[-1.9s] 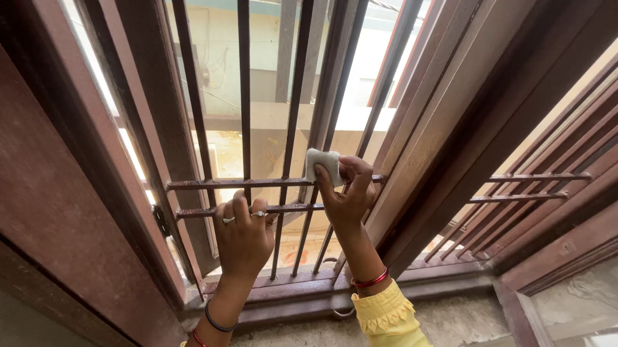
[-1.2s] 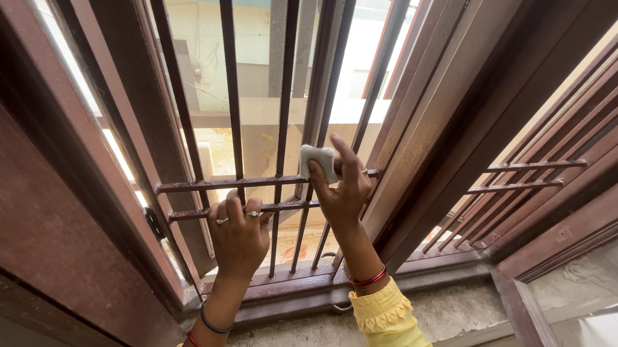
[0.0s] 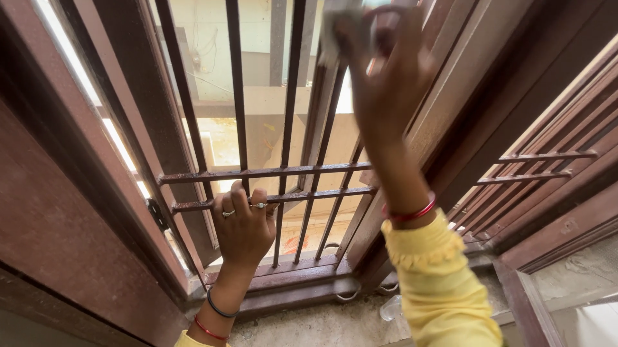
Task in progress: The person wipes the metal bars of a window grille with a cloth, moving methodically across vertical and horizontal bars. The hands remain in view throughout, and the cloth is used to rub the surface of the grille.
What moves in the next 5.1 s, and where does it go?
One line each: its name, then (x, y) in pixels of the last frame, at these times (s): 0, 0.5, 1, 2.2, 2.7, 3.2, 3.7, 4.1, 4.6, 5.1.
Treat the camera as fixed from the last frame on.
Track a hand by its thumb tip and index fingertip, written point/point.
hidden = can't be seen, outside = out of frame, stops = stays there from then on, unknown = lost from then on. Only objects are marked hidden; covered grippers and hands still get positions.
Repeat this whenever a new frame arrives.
small grey cloth: (346, 35) (345, 44) (319, 151) (324, 132) (325, 200) (316, 206) (302, 191) (295, 122) (282, 103) (298, 6)
left hand: (266, 203)/(258, 194) (266, 201)/(259, 193) (261, 206)/(258, 194) (266, 203)/(258, 192) (334, 223)/(315, 175) (295, 204)/(301, 177) (293, 191)/(291, 164) (267, 124)/(255, 116) (286, 120)/(269, 90) (288, 19)/outside
right hand: (344, 27)/(369, 22) (335, 46)/(358, 51) (313, 157)/(331, 167) (320, 133)/(330, 140) (344, 193)/(329, 174) (336, 214)/(300, 209) (323, 185)/(310, 196) (308, 125)/(320, 112) (290, 116)/(293, 100) (304, 8)/outside

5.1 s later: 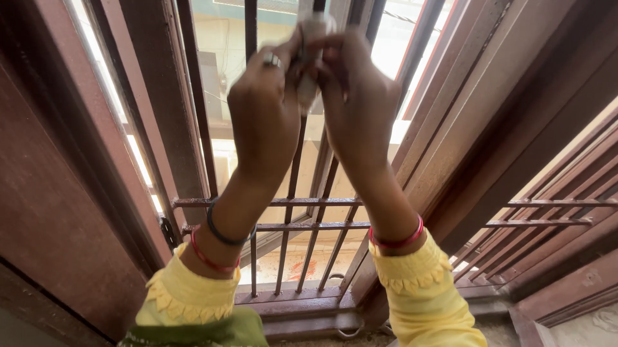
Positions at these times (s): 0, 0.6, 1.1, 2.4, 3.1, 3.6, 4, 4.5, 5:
small grey cloth: (313, 53) (292, 172) (257, 176) (246, 171) (206, 164) (196, 30) (199, 66) (213, 177) (307, 216)
left hand: (304, 63)/(297, 41) (280, 185)/(282, 167) (250, 195)/(245, 191) (236, 186)/(234, 177) (208, 174)/(179, 149) (199, 39)/(178, 40) (194, 78)/(189, 70) (219, 182)/(208, 172) (282, 218)/(292, 186)
right hand: (318, 55)/(317, 48) (298, 182)/(296, 189) (262, 196)/(262, 189) (250, 189)/(247, 185) (304, 186)/(298, 180) (296, 197)/(288, 197) (296, 199)/(287, 199) (297, 198)/(287, 199) (293, 232)/(302, 206)

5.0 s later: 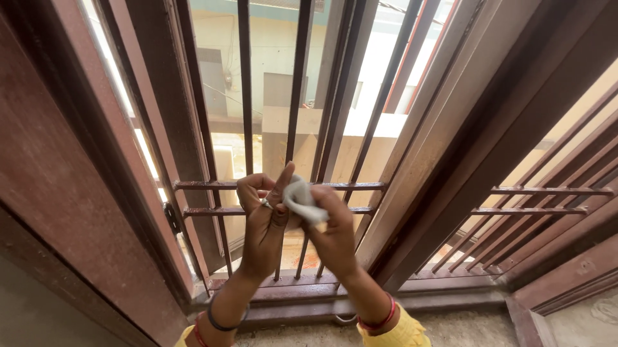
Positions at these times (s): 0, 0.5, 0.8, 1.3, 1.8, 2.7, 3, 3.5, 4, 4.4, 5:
small grey cloth: (303, 200) (324, 177) (322, 162) (348, 19) (328, 132) (372, 160) (369, 142) (374, 85) (378, 96) (356, 168) (367, 179)
left hand: (278, 202)/(289, 171) (243, 177)/(233, 156) (244, 179)/(239, 160) (244, 187)/(240, 172) (262, 204)/(258, 199) (349, 162)/(350, 151) (359, 142)/(357, 130) (289, 182)/(293, 173) (288, 200)/(293, 193) (283, 206)/(286, 197) (287, 215)/(291, 201)
right hand: (289, 216)/(299, 192) (314, 191)/(321, 166) (317, 163)/(317, 152) (375, 10)/outside (326, 123)/(328, 117) (386, 163)/(407, 161) (357, 157)/(380, 135) (385, 64)/(389, 59) (391, 70)/(388, 54) (354, 151)/(371, 134) (364, 182)/(373, 166)

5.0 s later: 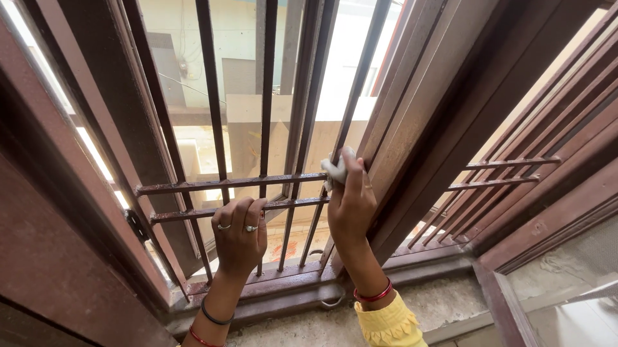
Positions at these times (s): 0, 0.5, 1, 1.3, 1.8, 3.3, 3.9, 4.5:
small grey cloth: (338, 170) (334, 168) (291, 185) (184, 188) (222, 184) (267, 53) (265, 95) (260, 174)
left hand: (260, 215)/(263, 200) (273, 218)/(266, 204) (278, 226)/(268, 208) (277, 232)/(266, 207) (261, 230)/(256, 216) (275, 232)/(270, 216) (269, 230)/(258, 215) (261, 188)/(250, 151)
right hand: (335, 173)/(344, 157) (329, 176)/(323, 163) (284, 190)/(275, 178) (181, 202)/(160, 193) (227, 199)/(210, 192) (280, 61)/(286, 22) (262, 106)/(264, 92) (260, 175)/(268, 141)

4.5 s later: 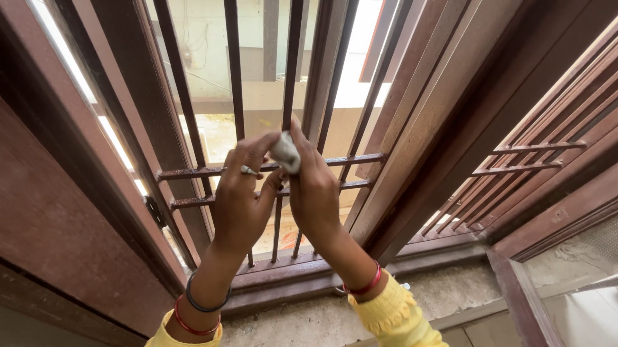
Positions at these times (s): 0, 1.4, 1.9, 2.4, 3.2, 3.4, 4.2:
small grey cloth: (285, 153) (238, 120) (226, 11) (234, 112) (373, 153) (330, 159) (218, 164)
left hand: (285, 168)/(275, 130) (233, 128)/(228, 118) outside/(197, 14) (232, 131)/(222, 124) (265, 208)/(262, 188) (268, 210)/(262, 187) (270, 211)/(261, 194)
right hand: (284, 154)/(293, 119) (248, 134)/(256, 106) (237, 6)/outside (243, 126)/(247, 105) (370, 165)/(373, 157) (319, 168)/(319, 159) (217, 175)/(201, 161)

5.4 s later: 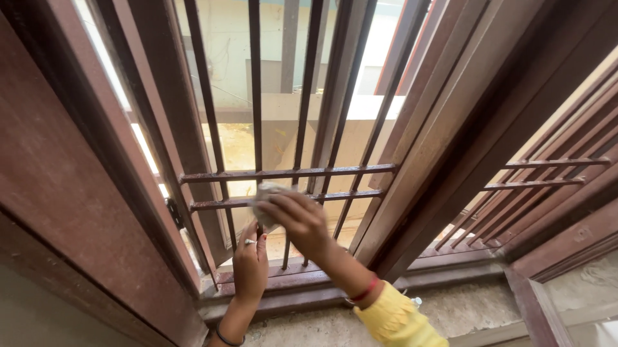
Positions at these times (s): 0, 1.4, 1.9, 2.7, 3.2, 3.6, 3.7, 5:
small grey cloth: (272, 203) (347, 197) (313, 189) (372, 198) (349, 192) (354, 194) (353, 202) (399, 74)
left hand: (263, 238)/(258, 225) (269, 229)/(265, 214) (278, 214)/(278, 197) (278, 216)/(278, 198) (277, 218)/(276, 197) (277, 218)/(277, 198) (277, 220)/(276, 197) (380, 91)/(378, 61)
right hand: (266, 212)/(264, 204) (358, 191)/(362, 186) (313, 180)/(325, 189) (380, 202)/(388, 200) (340, 181)/(358, 189) (353, 196)/(360, 195) (357, 205)/(361, 200) (407, 86)/(404, 77)

